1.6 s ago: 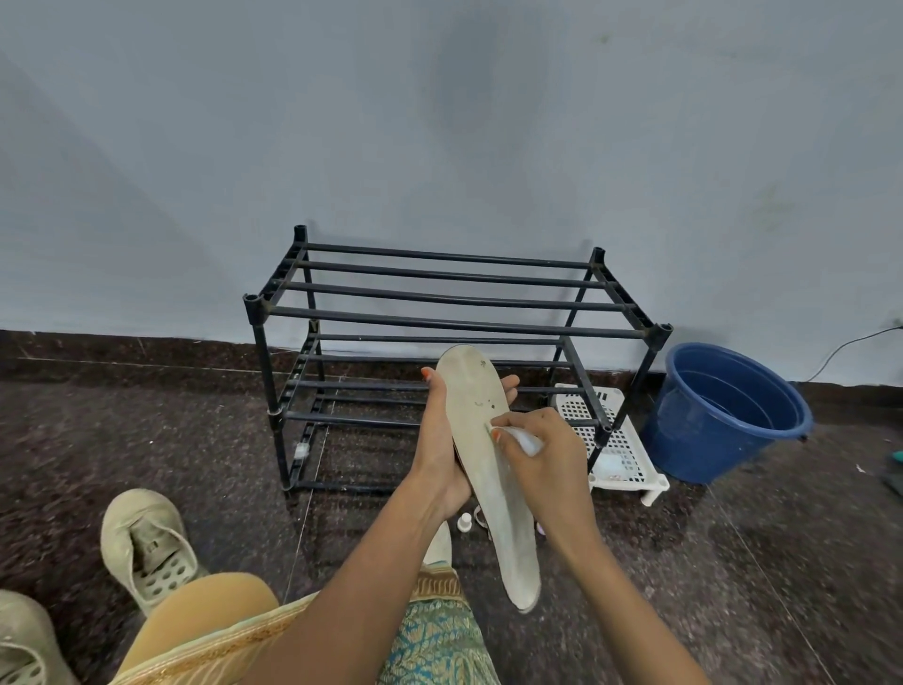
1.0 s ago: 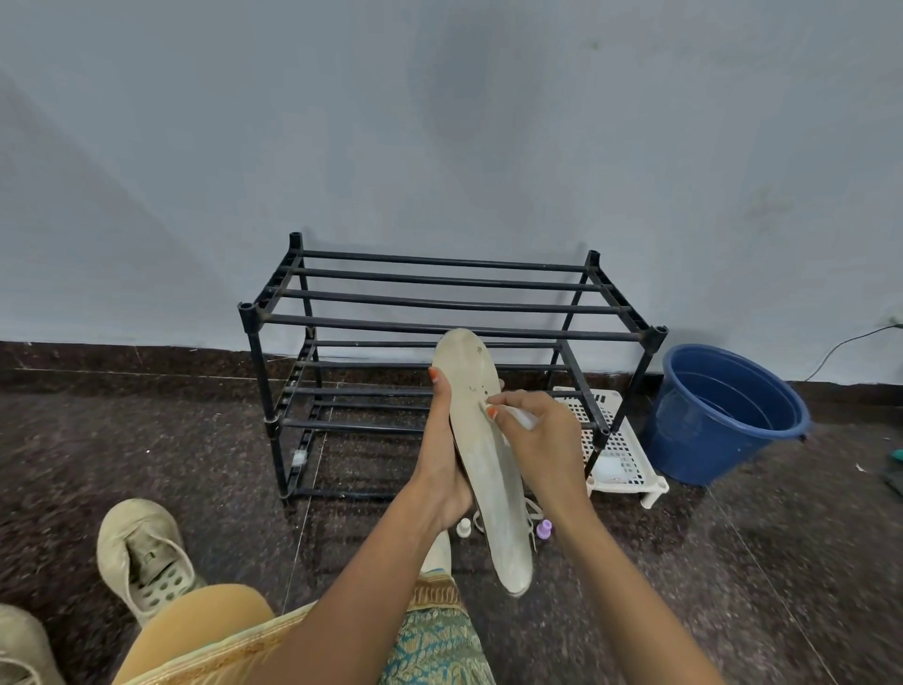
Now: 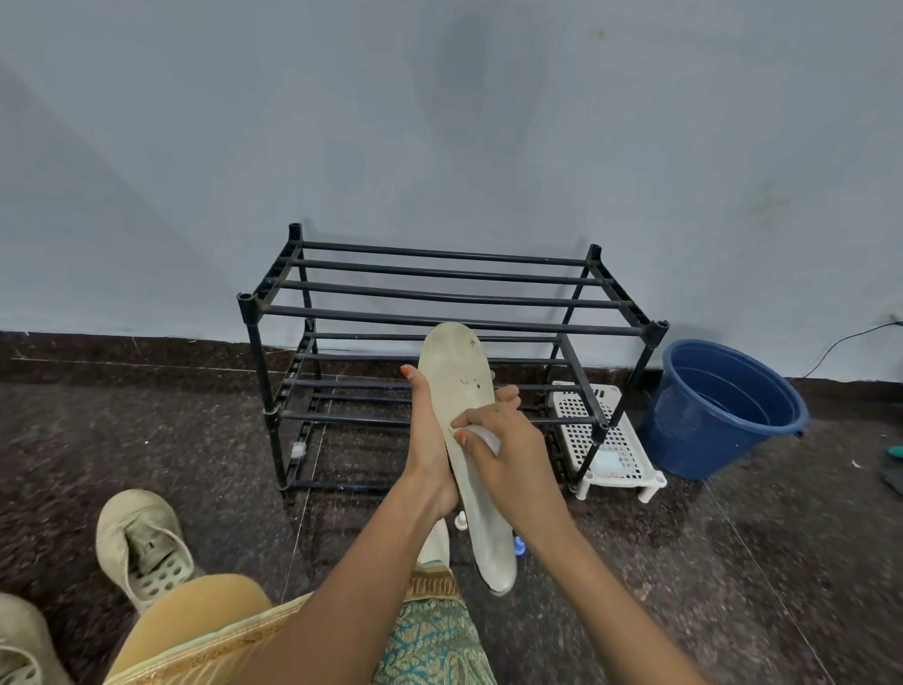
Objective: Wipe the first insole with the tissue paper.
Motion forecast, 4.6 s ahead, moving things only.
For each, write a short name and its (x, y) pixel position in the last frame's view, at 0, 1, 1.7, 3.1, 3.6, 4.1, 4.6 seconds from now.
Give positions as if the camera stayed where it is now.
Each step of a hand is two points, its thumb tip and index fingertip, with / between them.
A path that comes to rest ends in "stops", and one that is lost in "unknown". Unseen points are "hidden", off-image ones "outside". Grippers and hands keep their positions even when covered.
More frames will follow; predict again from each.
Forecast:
folded white tissue paper: (484, 436) (477, 455) (484, 462) (479, 452) (482, 421) (479, 462) (497, 426)
left hand: (408, 364)/(516, 389) (399, 365)/(504, 390) (401, 366)/(506, 391) (393, 369)/(499, 388) (403, 368)/(487, 375) (394, 367)/(495, 383) (451, 367)/(504, 391)
right hand: (458, 427)/(448, 420) (450, 444)/(437, 440) (457, 451)/(445, 444) (453, 439)/(438, 432) (464, 409)/(454, 400) (450, 453)/(435, 449) (481, 415)/(473, 408)

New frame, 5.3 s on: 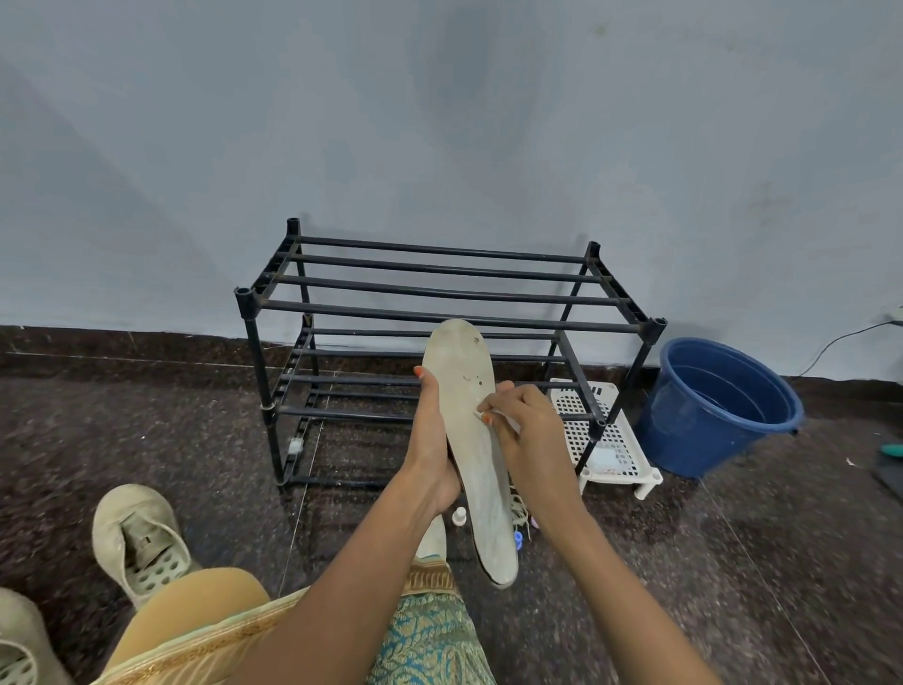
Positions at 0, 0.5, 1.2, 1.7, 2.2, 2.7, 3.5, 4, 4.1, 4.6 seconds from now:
beige shoe insole: (473, 441) (462, 432) (463, 431) (456, 428) stops
folded white tissue paper: (505, 419) (505, 432) (501, 431) (489, 445) (503, 431) (497, 438) (490, 442) (476, 452) (483, 443) (476, 462)
left hand: (418, 365)/(502, 385) (400, 366)/(490, 375) (407, 364)/(493, 375) (397, 364)/(485, 369) stops
right hand: (489, 414)/(479, 407) (492, 423)/(476, 412) (486, 426)/(471, 419) (471, 438)/(455, 432) (495, 428)/(478, 416) (485, 436)/(468, 427) (479, 439)/(462, 431) (461, 448)/(440, 444) (468, 443)/(449, 436) (452, 458)/(434, 454)

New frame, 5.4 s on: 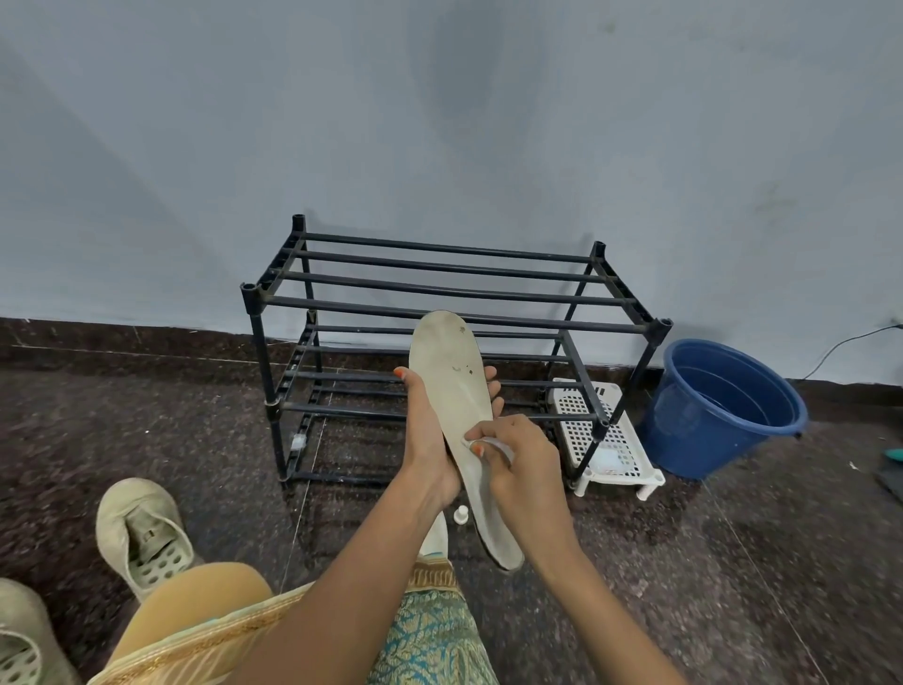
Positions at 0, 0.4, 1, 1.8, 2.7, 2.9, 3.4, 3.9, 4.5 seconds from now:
beige shoe insole: (460, 422) (471, 420) (464, 405) (468, 400) (458, 392) stops
folded white tissue paper: (495, 446) (520, 424) (516, 424) (513, 423) (485, 432) (479, 440) (478, 435) (478, 430) (488, 432)
left hand: (401, 363)/(491, 372) (432, 354)/(508, 379) (415, 359)/(491, 367) (419, 359)/(514, 366) (408, 357)/(513, 376) (413, 355)/(509, 388) (418, 356)/(508, 395) (416, 354)/(508, 390) (410, 357)/(504, 390)
right hand: (477, 443)/(460, 437) (499, 413)/(489, 404) (506, 422)/(487, 414) (499, 420)/(485, 406) (471, 426)/(454, 418) (461, 432)/(443, 424) (460, 430)/(441, 424) (457, 425)/(436, 422) (474, 432)/(455, 427)

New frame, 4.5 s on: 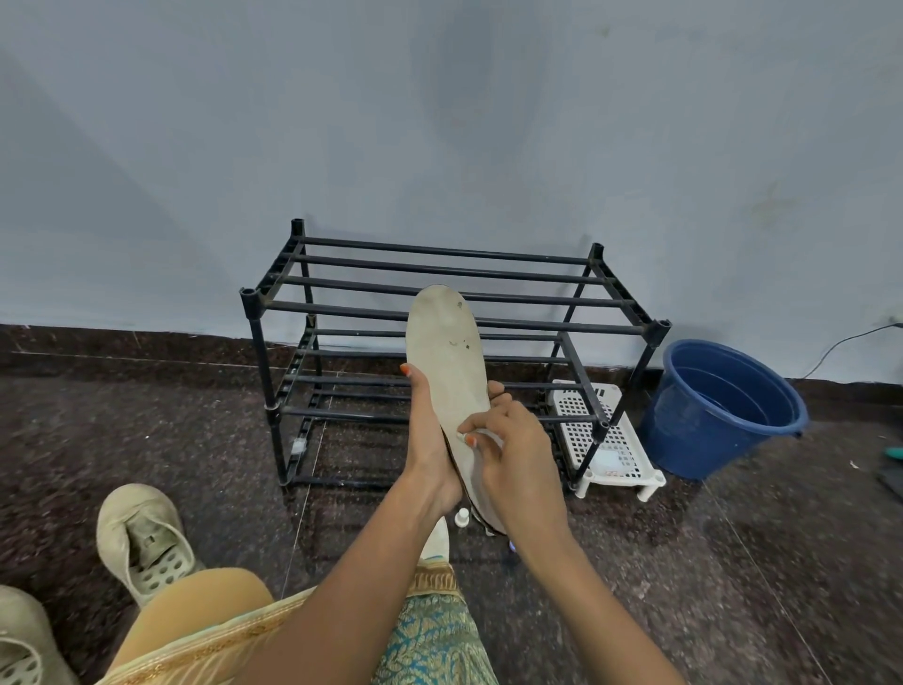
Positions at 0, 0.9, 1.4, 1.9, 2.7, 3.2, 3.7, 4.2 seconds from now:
folded white tissue paper: (488, 435) (500, 436) (490, 451) (504, 444) (511, 449) (488, 458) (488, 451) (482, 442)
left hand: (409, 361)/(504, 392) (406, 364)/(511, 389) (402, 365)/(504, 388) (397, 366)/(501, 386) (392, 365)/(493, 378) (392, 364)/(490, 379) (394, 364)/(497, 384) (413, 363)/(508, 398)
right hand: (474, 434)/(455, 430) (491, 431)/(474, 424) (474, 448)/(458, 437) (490, 441)/(474, 431) (496, 445)/(478, 435) (466, 453)/(449, 443) (469, 448)/(451, 439) (459, 436)/(441, 432)

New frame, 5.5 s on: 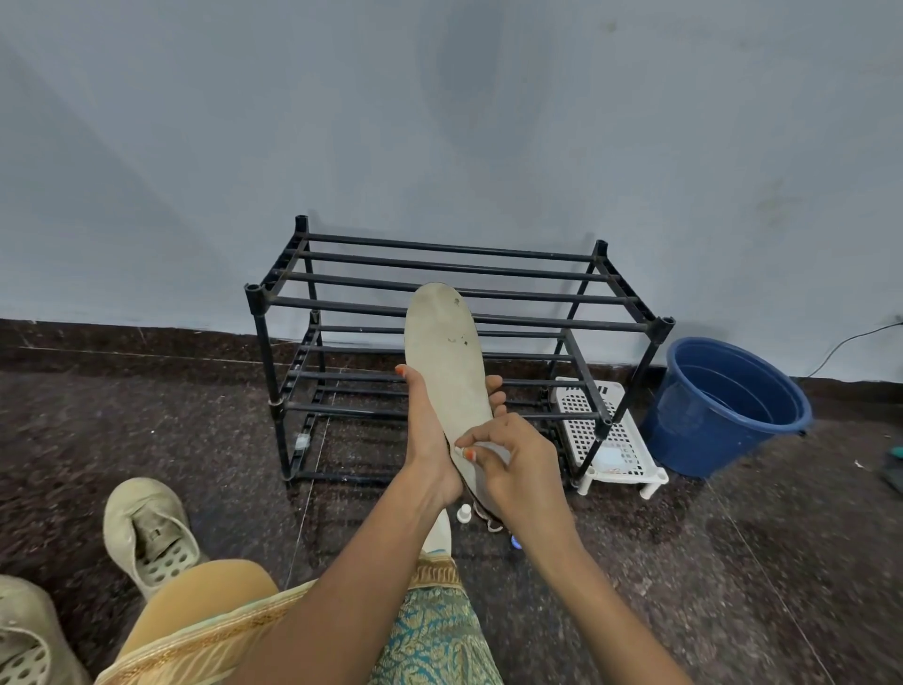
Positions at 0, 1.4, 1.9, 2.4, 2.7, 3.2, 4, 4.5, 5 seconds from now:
beige shoe insole: (457, 395) (461, 393) (457, 395) (464, 397) (471, 400) (467, 402) (472, 380) (471, 376) (457, 368)
folded white tissue paper: (492, 451) (499, 443) (486, 453) (500, 436) (515, 429) (520, 440) (528, 432) (520, 430) (514, 443)
left hand: (403, 359)/(506, 384) (410, 360)/(508, 388) (409, 359)/(505, 389) (413, 360)/(512, 392) (418, 360)/(520, 393) (412, 363)/(514, 392) (467, 358)/(513, 370) (447, 360)/(507, 369) (436, 360)/(495, 364)
right hand: (471, 443)/(457, 443) (479, 436)/(464, 428) (464, 448)/(445, 441) (486, 433)/(471, 425) (504, 432)/(490, 421) (503, 436)/(489, 427) (504, 422)/(494, 412) (506, 428)/(491, 415) (499, 441)/(484, 429)

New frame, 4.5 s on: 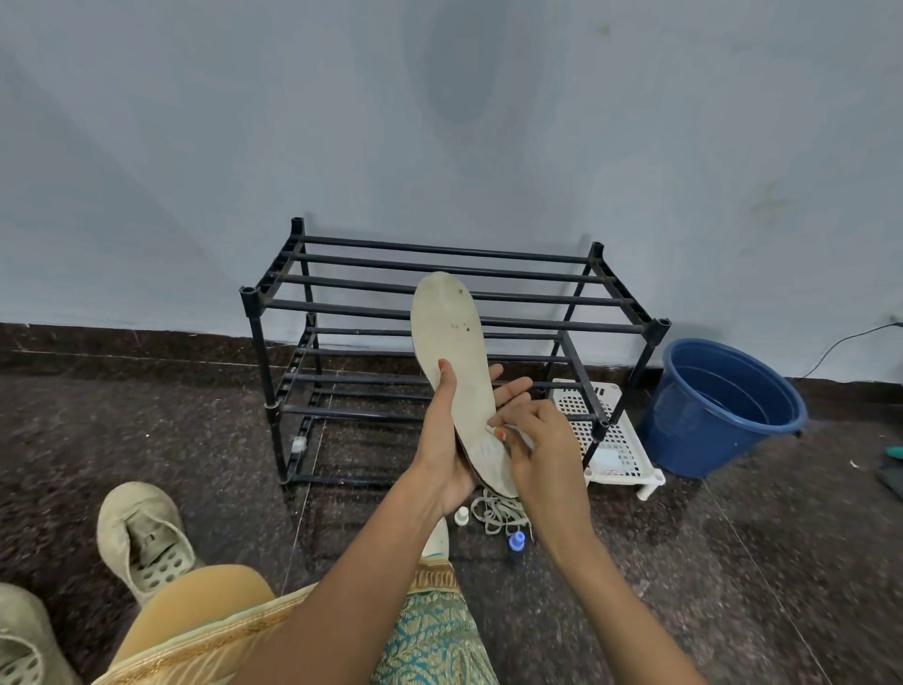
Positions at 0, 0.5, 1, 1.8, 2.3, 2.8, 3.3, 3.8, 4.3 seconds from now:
beige shoe insole: (467, 379) (454, 371) (449, 358) (445, 357) (445, 366) (455, 371) stops
folded white tissue paper: (516, 432) (510, 445) (505, 442) (492, 442) (484, 450) (485, 450) (485, 441) (488, 450) (494, 465)
left hand: (443, 362)/(503, 372) (432, 362)/(491, 367) (457, 369)/(498, 368) (459, 372)/(495, 357) (435, 359)/(488, 360) (439, 361)/(496, 368) (435, 361)/(495, 369) (430, 362)/(493, 370) (425, 358)/(492, 366)
right hand: (503, 431)/(488, 417) (496, 444)/(480, 431) (482, 436)/(469, 424) (470, 433)/(455, 423) (462, 444)/(444, 434) (465, 447)/(444, 440) (464, 439)/(450, 434) (464, 448)/(447, 448) (468, 461)/(455, 465)

